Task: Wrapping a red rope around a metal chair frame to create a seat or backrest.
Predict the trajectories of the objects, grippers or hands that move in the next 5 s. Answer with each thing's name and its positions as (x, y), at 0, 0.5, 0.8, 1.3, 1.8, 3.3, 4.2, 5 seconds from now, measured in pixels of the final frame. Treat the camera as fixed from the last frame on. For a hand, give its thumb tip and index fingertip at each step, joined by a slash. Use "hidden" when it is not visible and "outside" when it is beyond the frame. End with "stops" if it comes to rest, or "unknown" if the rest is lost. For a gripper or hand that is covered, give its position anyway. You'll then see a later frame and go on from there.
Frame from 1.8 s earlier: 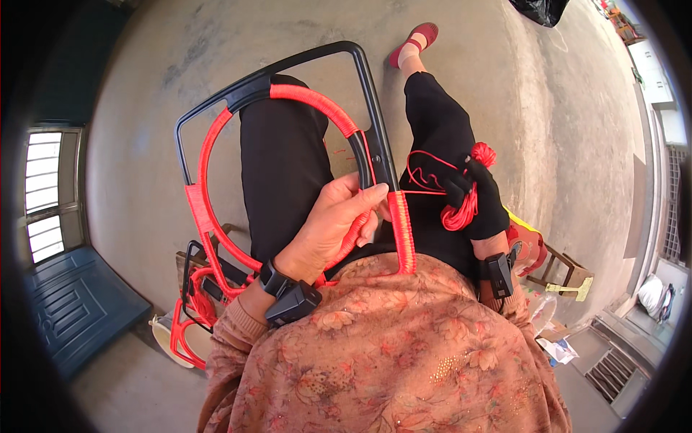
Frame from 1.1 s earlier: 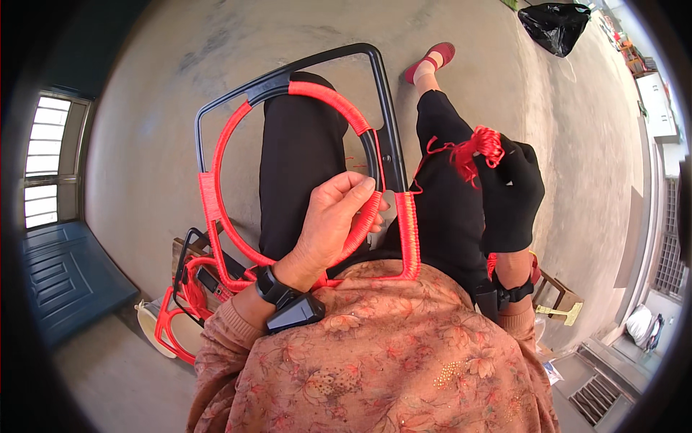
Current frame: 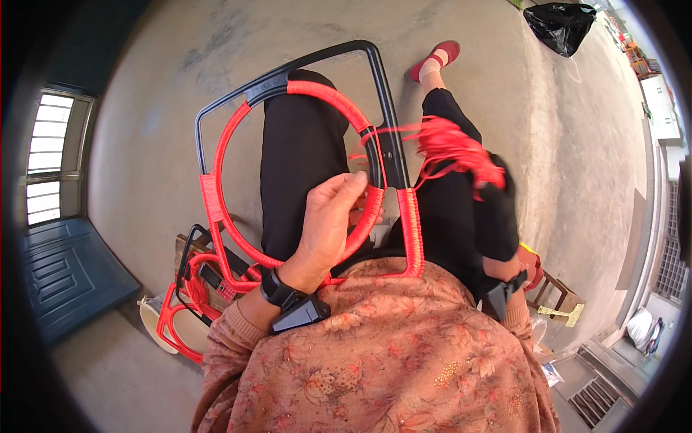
black metal chair frame with red wrapping: (303, 171) (313, 165) (313, 165) (307, 165) (305, 168) (322, 157) (316, 155) (315, 158)
bundle of red rope: (456, 149) (548, 236) (449, 211) (465, 225) (440, 198) (551, 252) (363, 186) (532, 209)
left hand: (359, 179)/(372, 185) (379, 192)/(382, 198) (384, 193)/(387, 174) (381, 193)/(380, 186) (385, 199)/(377, 187) (386, 183)/(388, 192) (366, 183)/(358, 159) (383, 180)/(384, 188)
right hand: (475, 238)/(475, 218) (556, 219)/(545, 197) (473, 246)/(467, 225) (448, 216)/(451, 207) (418, 190)/(422, 191) (561, 242)/(557, 241) (385, 180)/(378, 147) (542, 192)/(536, 184)

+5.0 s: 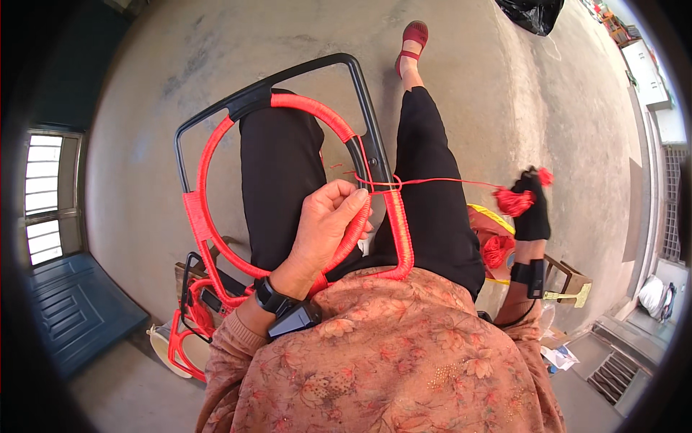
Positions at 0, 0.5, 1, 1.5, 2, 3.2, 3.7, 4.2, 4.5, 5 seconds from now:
bundle of red rope: (521, 196) (434, 199) (441, 196) (350, 154) (333, 164) (449, 205) (426, 221) (552, 206) (413, 220) (326, 162)
left hand: (358, 191)/(361, 198) (358, 195)/(356, 190) (358, 194)/(359, 202) (340, 182)/(348, 161) (350, 186)/(357, 173) (359, 189)/(363, 177) (357, 187)/(357, 193) (358, 188)/(361, 196) (353, 187)/(365, 183) (334, 193)/(333, 177)
right hand: (529, 177)/(522, 170) (419, 188)/(412, 182) (447, 159)/(438, 165) (391, 173)/(372, 152) (436, 218)/(424, 202) (450, 179)/(436, 169) (431, 205)/(428, 194) (571, 190)/(562, 185) (422, 225)/(412, 203) (384, 175)/(383, 138)

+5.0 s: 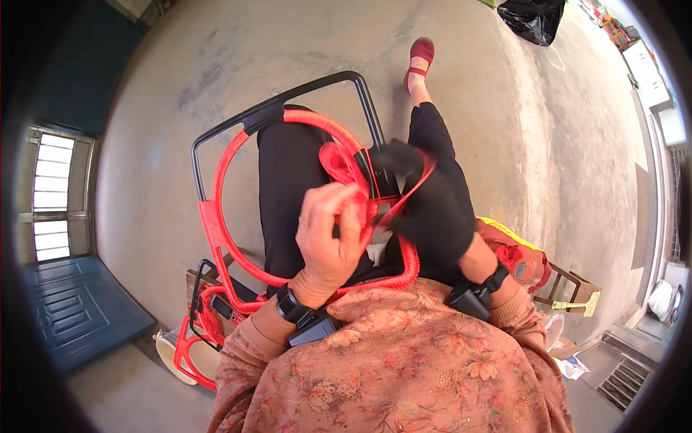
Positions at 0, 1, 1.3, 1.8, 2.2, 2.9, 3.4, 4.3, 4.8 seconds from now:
bundle of red rope: (344, 171) (437, 219) (450, 211) (528, 210) (481, 153) (335, 172) (538, 192) (519, 193) (486, 214)
left hand: (352, 201)/(351, 185) (372, 202)/(374, 202) (371, 205)/(373, 207) (372, 200)/(374, 210) (344, 180)/(375, 180) (356, 194)/(367, 188) (364, 192)/(370, 184) (366, 195)/(368, 203) (363, 196)/(373, 194)
right hand: (399, 185)/(398, 150) (425, 209)/(422, 202) (458, 176)/(450, 177) (537, 187)/(524, 189) (477, 166)/(480, 143) (459, 235)/(445, 216) (543, 169)/(536, 165) (537, 167)/(524, 166) (489, 219)/(479, 203)

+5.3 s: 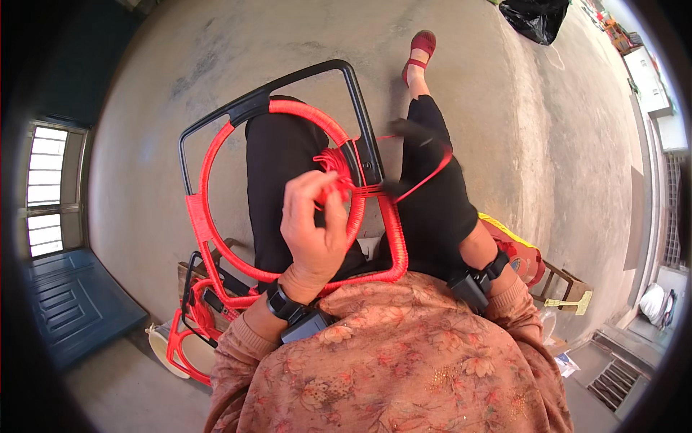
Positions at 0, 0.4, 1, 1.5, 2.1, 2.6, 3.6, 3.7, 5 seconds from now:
bundle of red rope: (333, 175) (428, 181) (554, 197) (433, 211) (420, 191) (421, 208) (326, 159) (323, 163) (404, 191)
left hand: (333, 191)/(334, 177) (353, 190)/(348, 187) (351, 179)/(366, 189) (350, 175)/(363, 180) (363, 187)/(366, 196) (367, 199)/(367, 209) (343, 182)/(351, 172) (345, 185)/(353, 175) (347, 179)/(355, 189)
right hand: (377, 180)/(383, 138) (447, 176)/(447, 166) (574, 194)/(562, 182) (420, 190)/(411, 183) (396, 174)/(400, 183) (397, 197)/(398, 202) (411, 184)/(407, 172) (407, 192)/(400, 180) (503, 150)/(501, 151)

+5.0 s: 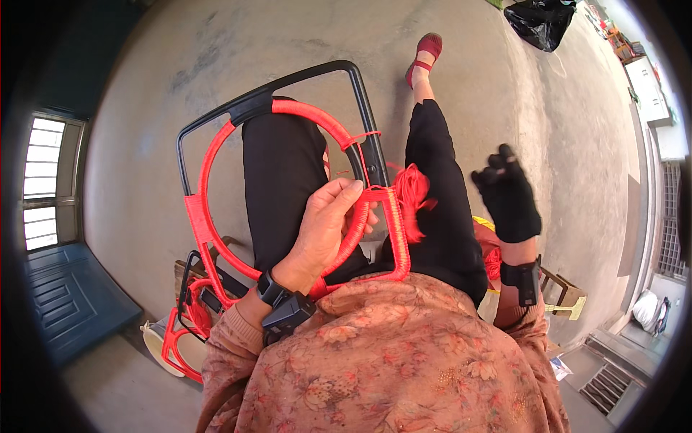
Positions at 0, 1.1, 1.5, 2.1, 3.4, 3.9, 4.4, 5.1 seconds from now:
bundle of red rope: (411, 197) (499, 191) (529, 196) (440, 208) (558, 181) (532, 191) (499, 186) (424, 177)
left hand: (355, 183)/(362, 194) (337, 187)/(356, 189) (354, 190)/(361, 180) (359, 193)/(356, 195) (441, 242)/(431, 261) (332, 172)/(334, 161) (354, 191)/(363, 187) (346, 189)/(346, 186)
right hand: (508, 160)/(506, 160) (515, 170)/(504, 162) (542, 174)/(536, 170) (412, 213)/(417, 203) (568, 140)/(543, 139) (541, 169)/(525, 160) (370, 213)/(368, 165) (439, 170)/(439, 140)

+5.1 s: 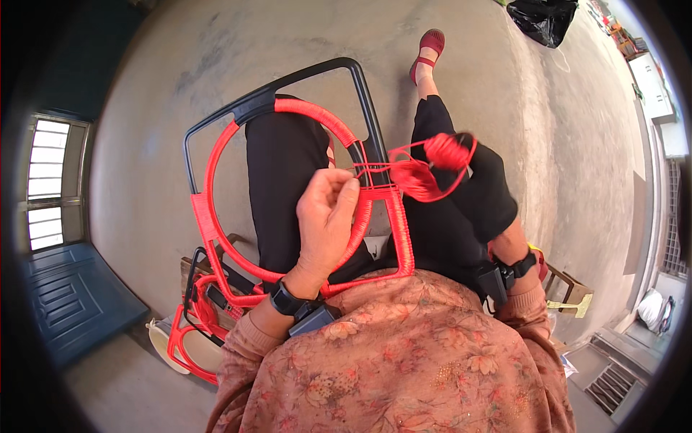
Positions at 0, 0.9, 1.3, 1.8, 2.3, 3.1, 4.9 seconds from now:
bundle of red rope: (428, 170) (437, 200) (441, 194) (512, 147) (328, 167) (475, 196) (409, 212)
left hand: (350, 183)/(351, 180) (354, 176)/(362, 184) (366, 184)/(369, 194) (348, 172)/(364, 165) (350, 186)/(354, 172) (360, 180)/(367, 170) unknown
right hand: (443, 163)/(442, 133) (426, 176)/(420, 175) (453, 157)/(447, 165) (510, 137)/(512, 124) (403, 171)/(393, 166) (483, 163)/(465, 145) (386, 225)/(382, 222)

